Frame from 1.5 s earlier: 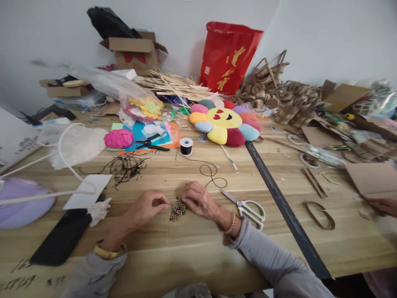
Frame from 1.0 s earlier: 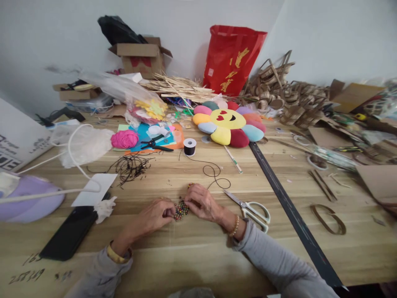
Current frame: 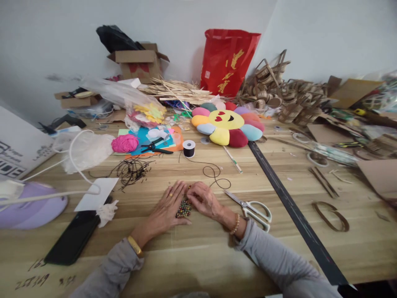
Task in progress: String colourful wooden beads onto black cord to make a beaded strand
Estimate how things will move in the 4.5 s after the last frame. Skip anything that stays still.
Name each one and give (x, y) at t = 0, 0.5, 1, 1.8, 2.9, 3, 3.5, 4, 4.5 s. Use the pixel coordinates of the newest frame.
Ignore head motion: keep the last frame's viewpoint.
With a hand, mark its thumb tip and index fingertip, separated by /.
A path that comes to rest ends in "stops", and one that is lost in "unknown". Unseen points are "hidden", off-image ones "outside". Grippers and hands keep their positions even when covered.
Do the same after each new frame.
left hand: (191, 224)/(188, 185) (195, 215)/(192, 184) (184, 209)/(184, 185) (170, 210)/(174, 212) (169, 210)/(174, 212) (169, 210)/(174, 212) (173, 206)/(174, 206) (179, 204)/(177, 201) (179, 204)/(178, 201)
right hand: (189, 195)/(189, 198) (190, 191)/(190, 192) (190, 194)/(190, 195) (188, 199)/(186, 202) (192, 190)/(192, 192) (192, 189)/(192, 188) (196, 185)/(196, 186) (188, 199)/(186, 202) (187, 201)/(186, 204)

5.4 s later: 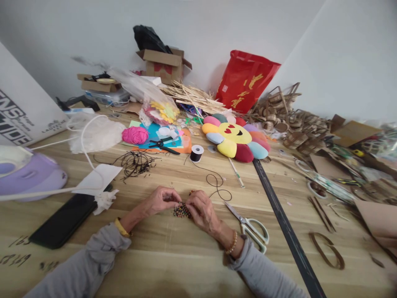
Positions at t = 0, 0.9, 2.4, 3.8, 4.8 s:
left hand: (181, 207)/(179, 204) (181, 208)/(181, 205) (184, 203)/(181, 205) (183, 215)/(181, 221) (182, 202)/(181, 202)
right hand: (188, 205)/(186, 209) (188, 206)/(185, 209) (186, 210)/(185, 208) (205, 187)/(206, 189) (190, 204)/(187, 206)

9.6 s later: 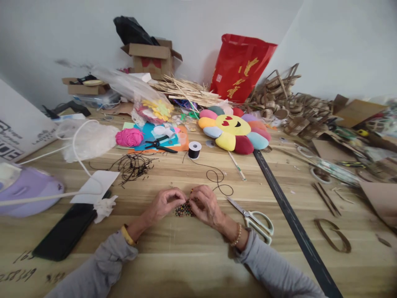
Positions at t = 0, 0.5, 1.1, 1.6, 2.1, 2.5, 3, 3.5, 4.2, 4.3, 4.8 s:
black cord strung with beads: (190, 194) (194, 191) (197, 189) (191, 197) (195, 192) (195, 192) stops
left hand: (184, 201)/(183, 204) (181, 196)/(179, 199) (185, 200)/(184, 203) (186, 200)/(186, 198) (195, 215)/(195, 218) (190, 203)/(190, 205) (186, 199)/(183, 197) (186, 200)/(184, 198) (187, 201)/(185, 199) stops
right hand: (191, 200)/(190, 202) (198, 195)/(196, 193) (188, 204)/(188, 205) (193, 196)/(192, 201) (197, 195)/(196, 198) (196, 195)/(195, 198) (194, 199)/(193, 202) (193, 199)/(192, 203) (193, 200)/(192, 203) (192, 200)/(191, 204) (190, 202)/(189, 204)

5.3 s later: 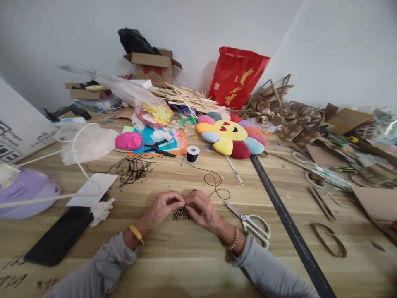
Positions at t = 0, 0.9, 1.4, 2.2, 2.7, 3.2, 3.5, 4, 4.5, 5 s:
left hand: (184, 204)/(182, 207) (183, 202)/(184, 201) (193, 215)/(195, 215) (185, 207)/(185, 211) (184, 219)/(184, 221) (183, 216)/(184, 220) (184, 217)/(184, 219) (184, 213)/(184, 218) (181, 202)/(180, 202) (181, 203)/(180, 204)
right hand: (188, 207)/(186, 208) (190, 201)/(188, 204) (193, 198)/(192, 201) (199, 189)/(199, 192) (197, 190)/(198, 190) (196, 191)/(197, 191) (200, 188)/(200, 188) (201, 188)/(201, 187) (191, 201)/(189, 204) (189, 204)/(186, 207)

